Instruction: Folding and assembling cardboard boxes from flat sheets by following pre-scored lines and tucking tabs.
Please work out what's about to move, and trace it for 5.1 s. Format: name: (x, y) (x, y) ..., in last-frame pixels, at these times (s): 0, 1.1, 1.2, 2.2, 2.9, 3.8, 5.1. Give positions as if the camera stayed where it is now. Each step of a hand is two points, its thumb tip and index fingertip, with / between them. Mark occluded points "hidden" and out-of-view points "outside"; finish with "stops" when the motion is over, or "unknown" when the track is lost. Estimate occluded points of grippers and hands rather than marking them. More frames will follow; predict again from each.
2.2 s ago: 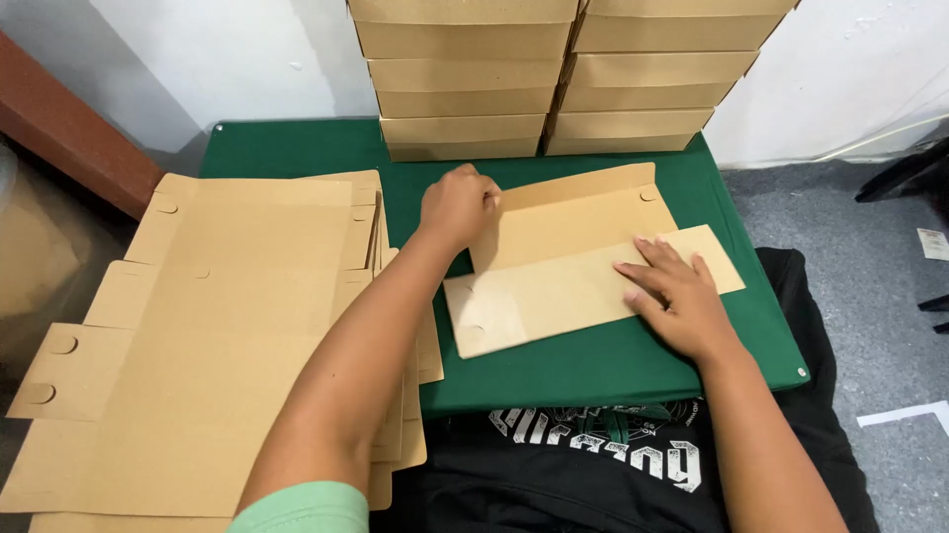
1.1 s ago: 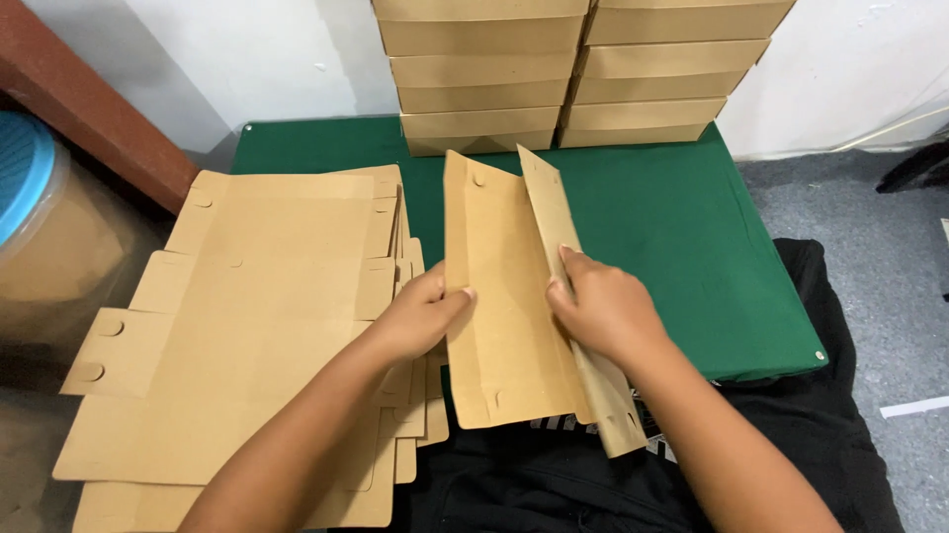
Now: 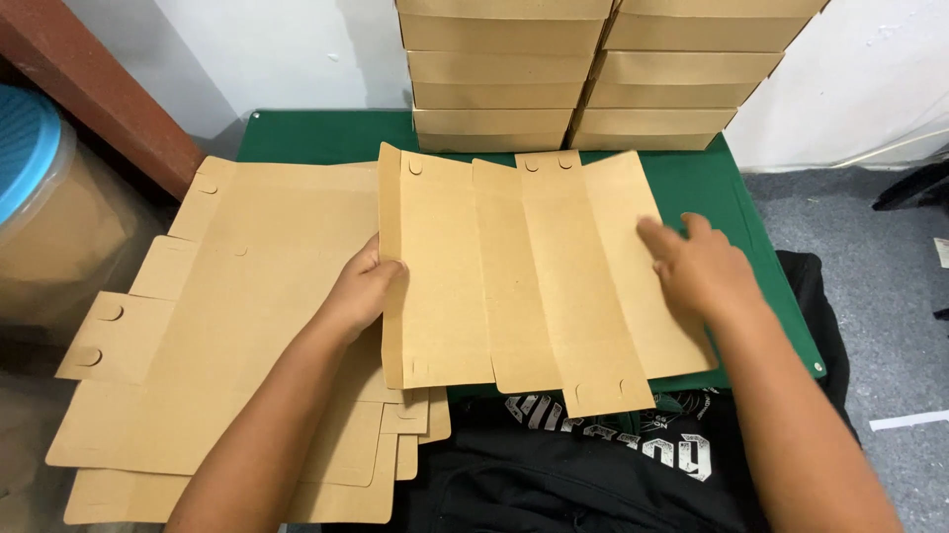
brown cardboard box blank: (534, 275) (563, 278) (564, 278) (566, 273) stops
left hand: (397, 268)/(401, 229) (555, 282)/(540, 243) (548, 286)/(538, 245) (540, 255)/(519, 219) (525, 231)/(517, 205) (525, 229)/(495, 197) (525, 233)/(490, 197)
right hand: (660, 263)/(647, 226) (578, 252)/(568, 226) (542, 283)/(544, 250) (540, 286)/(544, 249) (540, 283)/(547, 245) (526, 314)/(540, 269) (527, 282)/(541, 239)

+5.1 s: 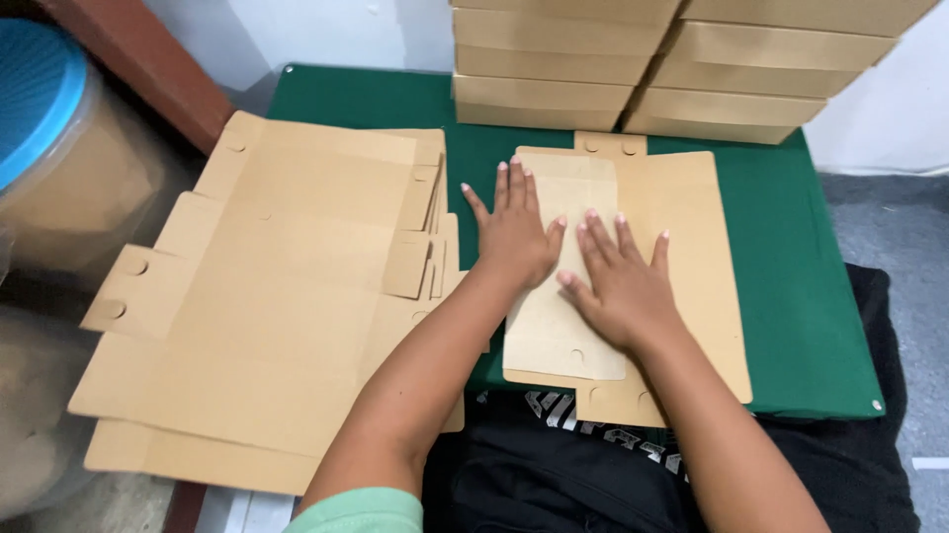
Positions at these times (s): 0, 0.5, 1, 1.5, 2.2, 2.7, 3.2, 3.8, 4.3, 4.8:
left hand: (562, 222)/(527, 178) (569, 215)/(533, 174) (574, 261)/(527, 201) (564, 248)/(532, 210) (565, 220)/(563, 189) (562, 221)/(559, 188) (554, 215)/(555, 185) (554, 213)/(557, 185) (556, 214)/(557, 185) (548, 214)/(555, 177)
right hand: (559, 277)/(578, 230) (611, 248)/(619, 241) (632, 236)/(626, 231) (574, 229)/(561, 222) (573, 253)/(573, 245) (562, 279)/(571, 280) (558, 257)/(561, 232) (556, 259)/(560, 223) (566, 232)/(568, 193) (560, 182)/(562, 155)

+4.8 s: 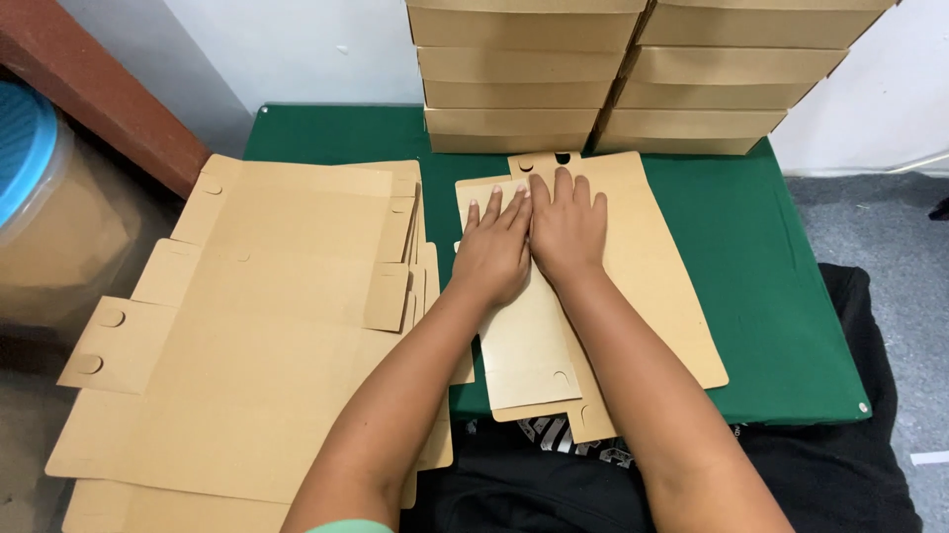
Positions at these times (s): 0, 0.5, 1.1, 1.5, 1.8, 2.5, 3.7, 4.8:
brown cardboard box blank: (575, 289) (581, 301) (601, 301) (602, 295) (596, 295) (571, 239) (528, 283) (528, 289)
left hand: (525, 236)/(530, 199) (534, 246)/(530, 212) (516, 238)/(476, 200) (509, 237)/(475, 220) (494, 240)/(476, 237) (458, 227)/(442, 224) (431, 253)/(405, 203) (580, 320)/(572, 253)
right hand: (536, 203)/(536, 177) (545, 330)/(541, 283) (537, 354)/(559, 299) (559, 346)/(569, 289) (562, 359)/(571, 301) (614, 320)/(624, 269) (688, 251)/(683, 234) (657, 208)/(653, 185)

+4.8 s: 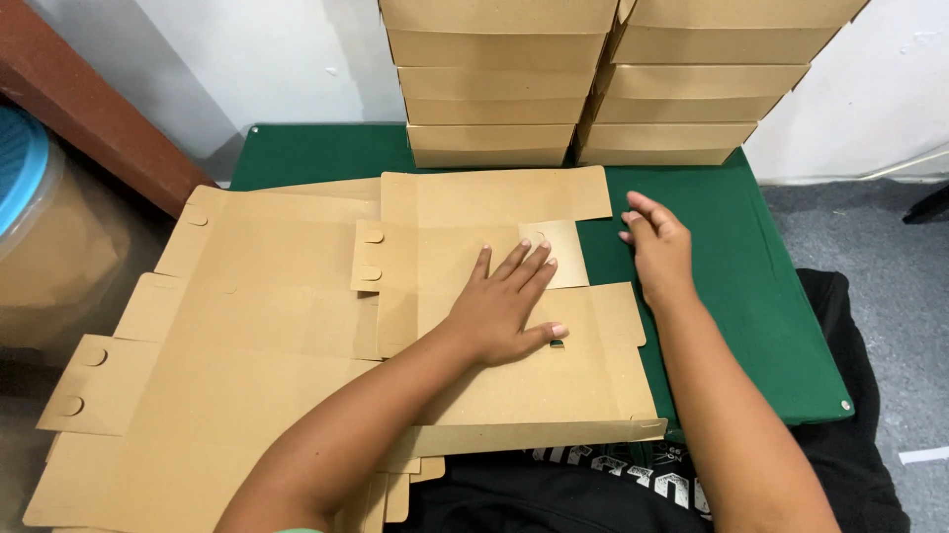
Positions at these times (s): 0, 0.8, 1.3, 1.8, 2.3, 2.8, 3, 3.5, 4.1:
brown cardboard box blank: (512, 303) (499, 311) (498, 304) (500, 306) (498, 309) (502, 309) (506, 309) (556, 316) (564, 321)
left hand: (563, 332)/(554, 266) (567, 303)/(544, 216) (569, 300)/(545, 224) (571, 301)/(544, 226) (565, 294)/(547, 223) (572, 293)/(544, 223) (577, 291)/(545, 220) (439, 236)/(410, 191) (421, 298)/(401, 309)
right hand: (633, 220)/(629, 198) (550, 245)/(543, 238) (546, 242)/(555, 215) (534, 221)/(555, 188) (544, 283)/(556, 235) (636, 291)/(643, 296) (625, 304)/(637, 294) (674, 278)/(670, 257) (651, 224)/(642, 212)

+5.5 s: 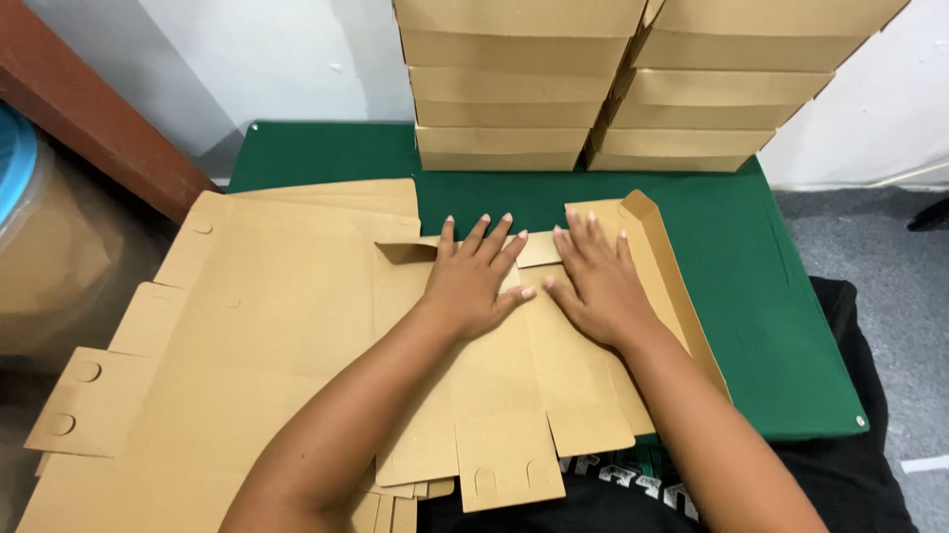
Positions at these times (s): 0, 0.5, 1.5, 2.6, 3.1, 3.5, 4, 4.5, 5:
left hand: (534, 289)/(523, 239) (533, 290)/(527, 240) (539, 303)/(538, 260) (537, 303)/(537, 260) (545, 311)/(542, 254) (546, 312)/(542, 253) (480, 246)/(447, 192) (468, 283)/(447, 263) (532, 282)/(541, 257)
right hand: (545, 281)/(554, 233) (614, 230)/(607, 211) (587, 229)/(587, 201) (631, 219)/(633, 223) (590, 268)/(616, 231) (572, 274)/(579, 237) (574, 283)/(583, 240) stops

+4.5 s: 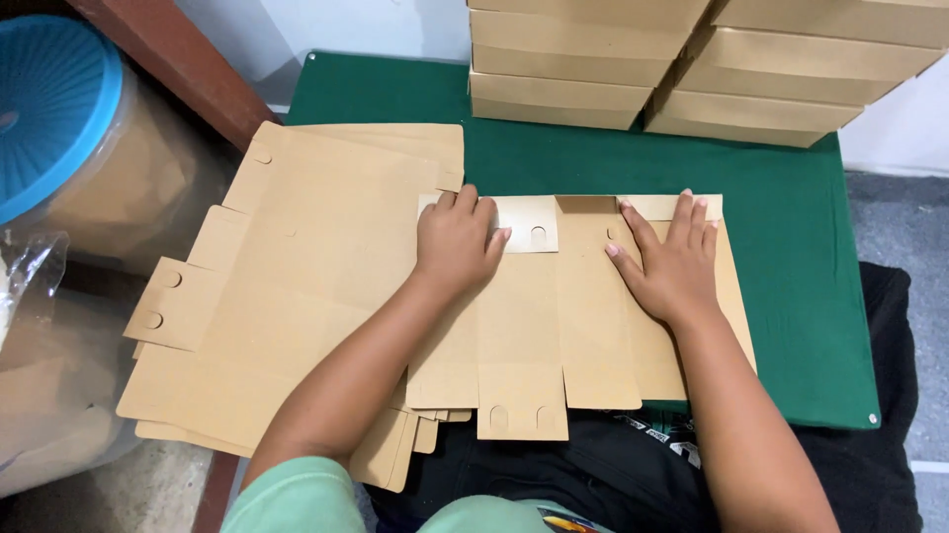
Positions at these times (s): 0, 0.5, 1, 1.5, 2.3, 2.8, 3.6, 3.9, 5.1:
brown cardboard box blank: (571, 303) (573, 305) (599, 308) (550, 319) (564, 302) (558, 301) stops
left hand: (504, 236)/(486, 214) (565, 243)/(578, 219) (562, 237)/(549, 198) (507, 274)/(474, 265) (482, 264)/(463, 197) (522, 235)/(504, 186) (521, 224)/(487, 179) stops
right hand: (608, 245)/(624, 205) (611, 247)/(627, 207) (611, 242)/(621, 200) (743, 225)/(751, 229) (677, 233)/(679, 203) (605, 236)/(601, 228) (590, 204)/(580, 194) (559, 202)/(587, 161) (520, 233)/(545, 183)

